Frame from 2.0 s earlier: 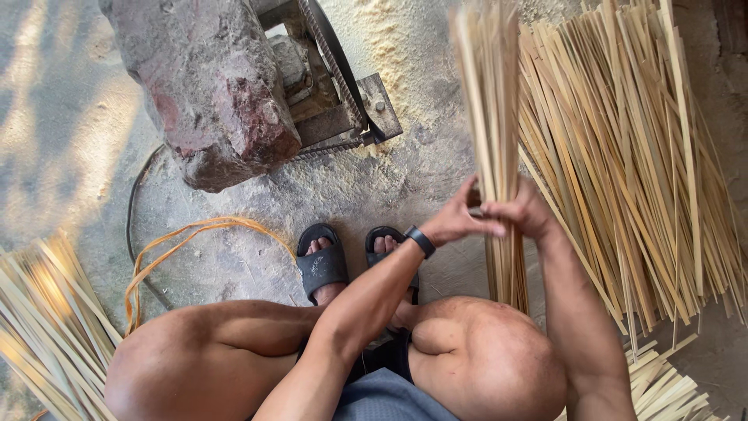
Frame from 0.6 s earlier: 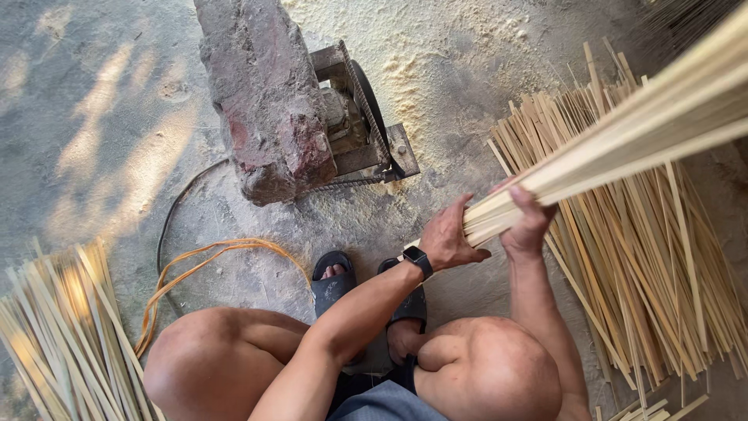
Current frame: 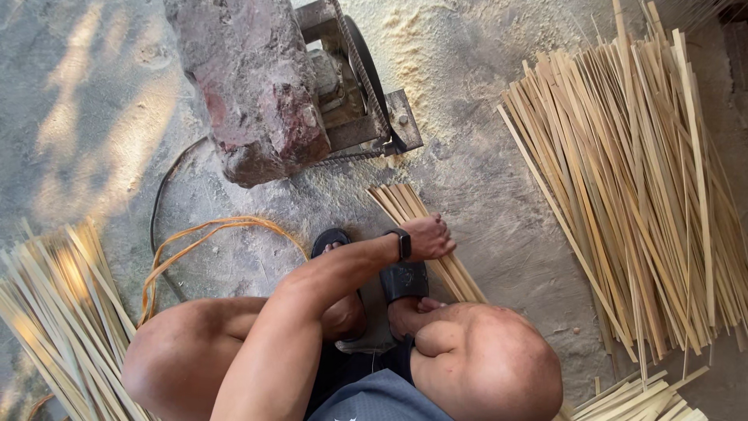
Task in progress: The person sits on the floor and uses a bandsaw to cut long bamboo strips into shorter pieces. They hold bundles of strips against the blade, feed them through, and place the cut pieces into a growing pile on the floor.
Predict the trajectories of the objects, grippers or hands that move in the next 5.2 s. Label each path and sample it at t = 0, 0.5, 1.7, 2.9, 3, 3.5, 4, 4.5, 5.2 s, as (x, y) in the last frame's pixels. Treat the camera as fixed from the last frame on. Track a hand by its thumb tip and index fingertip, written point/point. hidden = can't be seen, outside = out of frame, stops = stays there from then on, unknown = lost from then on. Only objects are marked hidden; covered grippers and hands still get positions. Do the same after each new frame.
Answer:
bundle of bamboo strips: (444, 260) (421, 241) (418, 248) stops
thin bamboo sliver: hidden hidden (420, 186) hidden hidden hidden hidden hidden (447, 173)
flat bamboo strip: hidden hidden hidden (418, 210) (418, 206) (419, 182) (409, 174) (429, 201) hidden
left hand: (440, 246)/(439, 238) (433, 241)/(455, 222) (401, 192)/(405, 189) (397, 187)/(398, 185) stops
right hand: (473, 268)/(482, 239) (421, 273)/(435, 243) (428, 211)/(428, 206) (420, 216)/(421, 206) (424, 215)/(423, 205) (417, 187)/(416, 181) (408, 177)/(405, 179) (420, 219)/(421, 202) (410, 176)/(410, 167)

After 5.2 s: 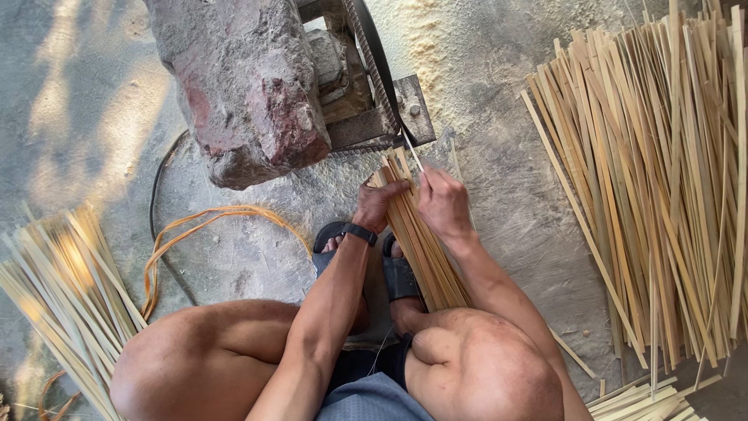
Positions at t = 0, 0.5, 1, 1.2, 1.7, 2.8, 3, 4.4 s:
flat bamboo strip: hidden (440, 198) (418, 165) (441, 204) hidden hidden hidden hidden
flat bamboo strip: hidden hidden hidden hidden (436, 185) (420, 165) (418, 164) hidden
right hand: (422, 175)/(422, 165) (442, 209)/(444, 194) (418, 170)/(419, 160) (441, 216)/(450, 198) (436, 197)/(437, 181) (420, 170)/(421, 158) (419, 171)/(418, 160) (438, 188)/(438, 182)

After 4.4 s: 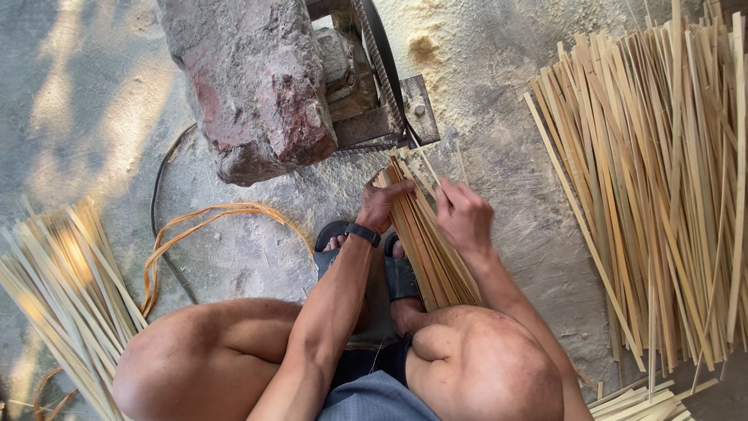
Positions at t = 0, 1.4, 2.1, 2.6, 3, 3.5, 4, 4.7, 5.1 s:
flat bamboo strip: hidden (424, 211) (425, 172) (440, 206) hidden hidden hidden hidden hidden
flat bamboo strip: hidden hidden hidden hidden (444, 193) (423, 169) (442, 205) hidden hidden
flat bamboo strip: hidden hidden hidden hidden hidden hidden hidden (434, 179) (418, 159)
right hand: (439, 189)/(439, 182) (431, 223)/(432, 213) (425, 180)/(426, 168) (439, 223)/(451, 203) (441, 205)/(442, 194) (424, 175)/(426, 171) (441, 220)/(448, 203) (436, 188)/(431, 187) (417, 161)/(415, 170)

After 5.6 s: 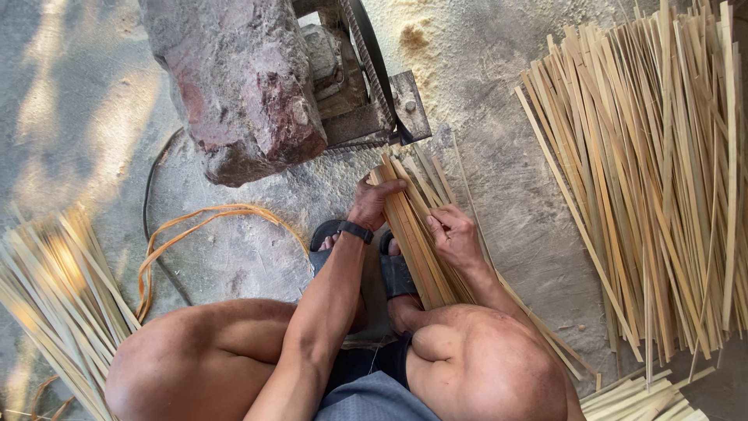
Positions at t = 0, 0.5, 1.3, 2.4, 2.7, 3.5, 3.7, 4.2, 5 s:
flat bamboo strip: (424, 207) (413, 160) hidden hidden hidden hidden hidden hidden hidden
flat bamboo strip: hidden hidden hidden (412, 159) (433, 190) hidden hidden hidden hidden
flat bamboo strip: hidden hidden hidden hidden hidden (418, 169) (428, 204) hidden hidden
right hand: (429, 216)/(428, 208) (413, 166)/(414, 157) (431, 187)/(429, 182) (414, 165)/(411, 167) (430, 198)/(434, 185) (422, 179)/(420, 166) (431, 221)/(439, 200) (415, 163)/(413, 163) (437, 208)/(438, 196)

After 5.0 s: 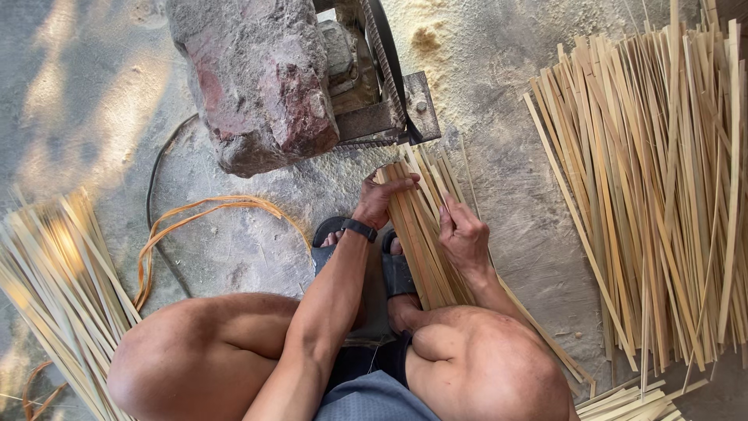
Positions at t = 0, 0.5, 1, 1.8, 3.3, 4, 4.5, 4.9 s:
flat bamboo strip: (443, 193) (417, 149) hidden hidden hidden hidden hidden hidden
flat bamboo strip: hidden hidden (427, 211) (420, 148) hidden hidden hidden hidden
flat bamboo strip: hidden hidden hidden hidden hidden (425, 206) (435, 177) (416, 147)
left hand: (410, 182)/(409, 172) (407, 188)/(404, 173) (408, 190)/(414, 174) (406, 183)/(387, 180) (409, 184)/(404, 175) (409, 182)/(401, 174) (401, 184)/(402, 162) (408, 183)/(405, 174)
right hand: (442, 209)/(444, 197) (416, 157)/(417, 168) (429, 223)/(430, 216) (419, 155)/(416, 157) (436, 186)/(433, 178) (434, 215)/(436, 207) (437, 185)/(433, 182) (417, 154)/(415, 166)

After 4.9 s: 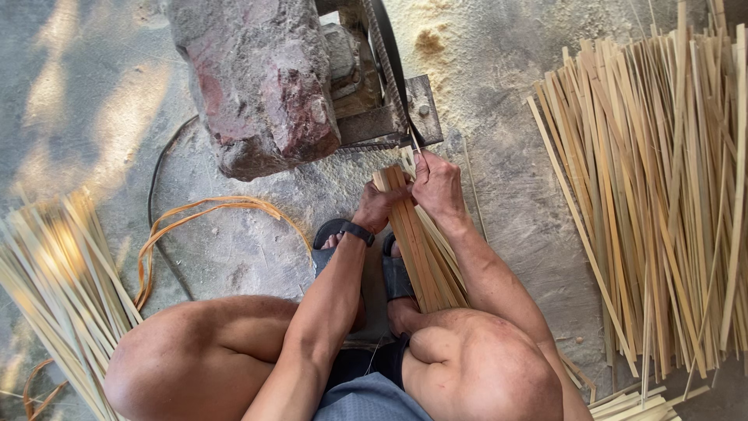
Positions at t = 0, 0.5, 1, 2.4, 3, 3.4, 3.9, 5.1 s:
bundle of bamboo strips: (417, 248) (434, 245) stops
flat bamboo strip: hidden hidden hidden hidden hidden (434, 203) (431, 167) hidden
right hand: (419, 159)/(417, 171) (420, 248)/(431, 222) (438, 232)/(437, 221) (445, 214)/(455, 194) (420, 161)/(422, 153) (433, 220)/(441, 204) (433, 182)/(436, 166) (441, 205)/(441, 194)

